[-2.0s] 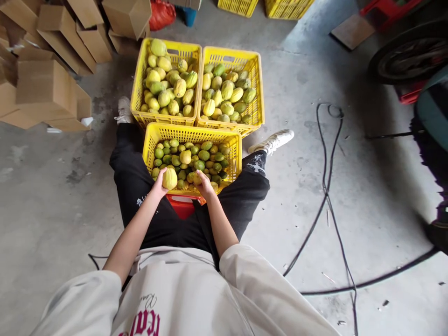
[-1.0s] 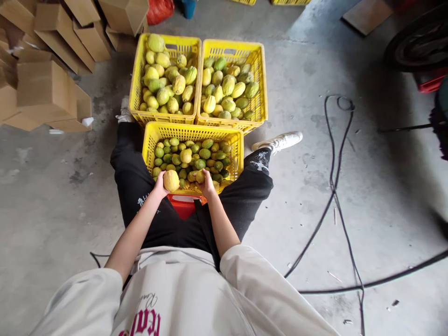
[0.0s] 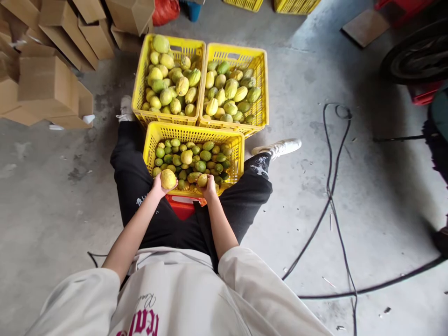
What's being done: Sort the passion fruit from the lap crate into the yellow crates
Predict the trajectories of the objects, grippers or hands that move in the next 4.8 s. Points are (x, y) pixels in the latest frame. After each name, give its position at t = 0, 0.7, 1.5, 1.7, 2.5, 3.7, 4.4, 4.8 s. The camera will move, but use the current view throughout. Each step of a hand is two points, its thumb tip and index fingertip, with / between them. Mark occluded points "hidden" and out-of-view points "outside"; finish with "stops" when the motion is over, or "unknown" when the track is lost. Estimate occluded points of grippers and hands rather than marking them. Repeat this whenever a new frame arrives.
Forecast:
left hand: (161, 172)/(170, 172) (158, 167)/(163, 169) (169, 167)/(174, 170) (167, 166)/(171, 168) (169, 167)/(173, 167) (161, 165)/(169, 166) (164, 169)/(171, 168) (166, 167)/(173, 170)

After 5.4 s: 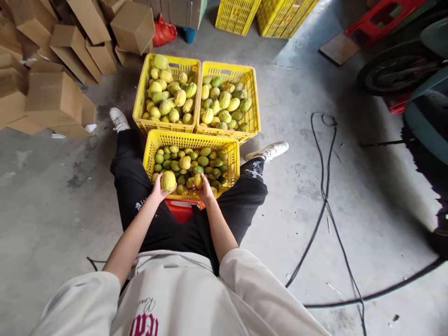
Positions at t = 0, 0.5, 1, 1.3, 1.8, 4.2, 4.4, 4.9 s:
left hand: (163, 172)/(170, 174) (167, 172)/(170, 175) (163, 174)/(172, 174) (163, 172)/(172, 175) (165, 173)/(173, 176) (172, 173)/(175, 176) (166, 174)/(171, 175) (166, 176)/(174, 177)

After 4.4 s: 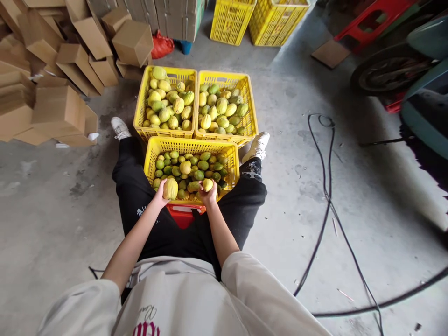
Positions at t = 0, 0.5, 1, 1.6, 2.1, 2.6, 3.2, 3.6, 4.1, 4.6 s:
right hand: (213, 176)/(206, 181) (205, 175)/(202, 181) (205, 176)/(201, 179) (204, 176)/(199, 179) (206, 176)/(200, 181) (206, 176)/(203, 180) (204, 179)/(201, 183) (206, 179)/(203, 182) (208, 180)/(204, 183) (203, 179)/(199, 184)

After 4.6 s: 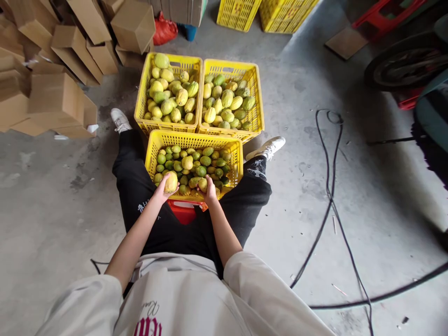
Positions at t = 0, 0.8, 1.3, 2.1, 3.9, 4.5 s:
large wrinkled yellow passion fruit: (171, 182) (166, 90) (178, 78) stops
small yellow-green passion fruit: (203, 184) (202, 188) (202, 189) (194, 190) stops
left hand: (169, 174)/(172, 176) (158, 109)/(164, 109) (180, 183)/(180, 180) (179, 193)/(178, 194) (182, 190)/(180, 193) (193, 166)/(186, 160)
right hand: (205, 176)/(201, 180) (205, 183)/(203, 184) (206, 183)/(202, 184) (207, 160)/(206, 158) unknown

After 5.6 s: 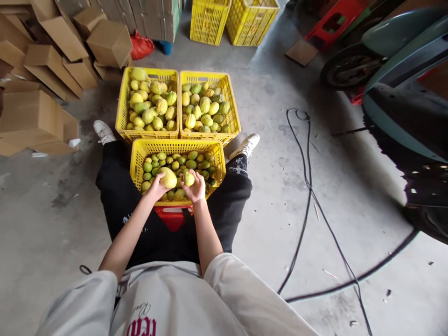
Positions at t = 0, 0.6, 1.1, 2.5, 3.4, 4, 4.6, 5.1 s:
smooth yellow passion fruit: (168, 178) (158, 189) (155, 185) (164, 187) stops
small yellowish passion fruit: (188, 178) (194, 185) (190, 185) (186, 184) stops
left hand: (164, 172)/(169, 173) (152, 178)/(157, 180) (150, 177)/(156, 179) (158, 177)/(167, 179) (155, 180)/(162, 181) (156, 180)/(162, 181) (162, 178)/(164, 181) (157, 179)/(162, 183)
right hand: (194, 170)/(192, 171) (197, 174)/(193, 179) (193, 176)/(188, 180) (186, 177)/(184, 178) (183, 180)/(184, 185) (187, 176)/(186, 182) stops

